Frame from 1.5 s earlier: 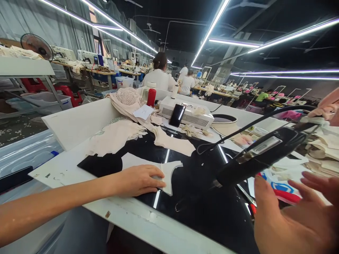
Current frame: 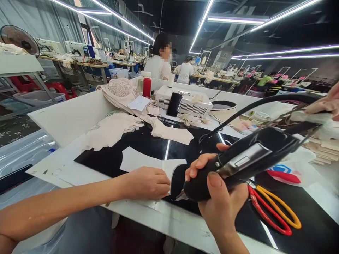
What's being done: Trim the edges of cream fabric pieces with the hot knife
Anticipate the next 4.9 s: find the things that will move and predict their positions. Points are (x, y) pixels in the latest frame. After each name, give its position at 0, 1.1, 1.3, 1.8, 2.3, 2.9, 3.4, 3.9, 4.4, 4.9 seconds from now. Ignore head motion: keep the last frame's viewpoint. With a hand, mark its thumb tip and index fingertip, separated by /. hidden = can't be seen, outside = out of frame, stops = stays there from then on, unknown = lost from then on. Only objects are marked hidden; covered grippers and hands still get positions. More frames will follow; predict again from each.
black hot knife: (241, 161) (236, 161) (235, 162) (232, 160) (230, 159) (230, 159) (234, 160) (234, 160) (235, 160) (241, 157)
left hand: (170, 192)/(165, 192) (168, 189)/(165, 192) (168, 187)/(165, 191) (170, 188)/(166, 190) (171, 185)/(168, 184) (169, 183)/(169, 186) (164, 195)/(170, 187) stops
right hand: (207, 168)/(220, 147) (202, 166)/(216, 148) (200, 166)/(215, 150) (198, 163)/(216, 149) (196, 164)/(214, 148) (197, 163)/(214, 148) (196, 163)/(213, 149) (196, 163)/(212, 148) (196, 163)/(213, 148) (200, 159)/(217, 145)

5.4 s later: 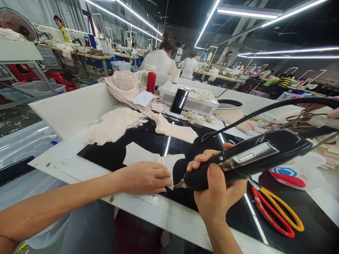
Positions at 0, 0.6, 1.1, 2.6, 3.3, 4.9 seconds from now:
black hot knife: (246, 158) (243, 157) (258, 157) (255, 144) (255, 144) hidden
cream fabric piece: (154, 162) (154, 162) (153, 162) (150, 174) (150, 174) (143, 164)
left hand: (167, 191)/(173, 185) (167, 191)/(173, 185) (167, 189)/(173, 180) (183, 182)/(190, 176) (183, 181)/(189, 175) (172, 182)/(175, 180)
right hand: (207, 160)/(226, 147) (204, 159)/(221, 146) (215, 157)/(233, 144) (227, 143)/(237, 141) (226, 142)/(235, 141) unknown

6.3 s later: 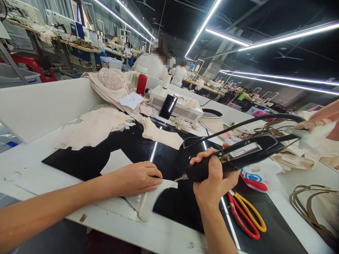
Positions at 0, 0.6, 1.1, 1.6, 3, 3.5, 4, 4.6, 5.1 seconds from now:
black hot knife: (234, 157) (237, 161) (238, 163) (234, 163) (243, 179) (237, 165) (230, 160) (227, 163) (228, 165)
cream fabric piece: (138, 185) (138, 185) (137, 185) (138, 184) (143, 178) stops
left hand: (157, 187)/(162, 185) (158, 187)/(162, 185) (157, 187)/(163, 185) (157, 186)/(164, 182) (160, 219)/(166, 192) (159, 221)/(166, 191) (159, 221)/(166, 191) (157, 223)/(165, 198) (155, 220)/(163, 196)
right hand: (210, 154)/(224, 148) (212, 159)/(225, 150) (209, 159)/(224, 151) (209, 160)/(224, 153) (205, 176)/(227, 165) (207, 161)/(224, 152) (204, 157)/(217, 149) (197, 160)/(215, 150) (198, 160)/(216, 154)

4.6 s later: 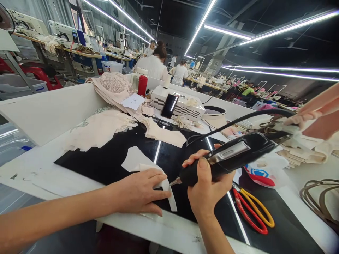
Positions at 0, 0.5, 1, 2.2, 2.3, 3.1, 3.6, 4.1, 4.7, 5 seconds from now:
black hot knife: (228, 157) (229, 159) (229, 154) (215, 147) (215, 147) (258, 173) (255, 172) (252, 172) (239, 172) (239, 172)
left hand: (163, 218)/(170, 194) (161, 215)/(168, 193) (161, 217)/(167, 193) (161, 216)/(168, 193) (162, 218)/(169, 193) (160, 193)/(159, 187) (164, 187)/(165, 189) (174, 199)/(176, 198) (166, 192)/(174, 194) (164, 192)/(175, 194)
right hand: (198, 156)/(215, 146) (199, 155)/(217, 149) (203, 151)/(218, 144) (193, 145)/(206, 139) (193, 145)/(205, 139) (224, 170)/(237, 158) (220, 168)/(234, 158) (218, 169)/(233, 159) (212, 169)/(229, 157) (212, 169)/(229, 157)

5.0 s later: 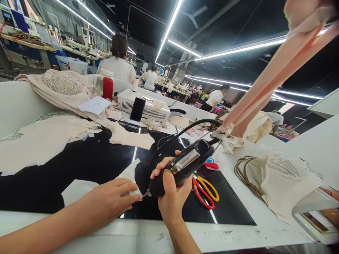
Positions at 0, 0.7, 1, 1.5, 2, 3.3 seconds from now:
black hot knife: (183, 166) (182, 155) (179, 155) (175, 150) (179, 157) (178, 157)
cream fabric piece: (106, 188) (107, 193) (107, 193) (108, 193) (115, 201) (117, 201)
left hand: (129, 201)/(141, 199) (131, 205)/(139, 200) (131, 206)/(140, 200) (130, 207)/(140, 199) (129, 208)/(134, 197) (125, 204)/(134, 196)
right hand: (163, 168)/(177, 153) (162, 158)/(174, 148) (160, 158)/(172, 148) (157, 152)/(168, 144) (157, 160)/(170, 149) (157, 160)/(170, 150)

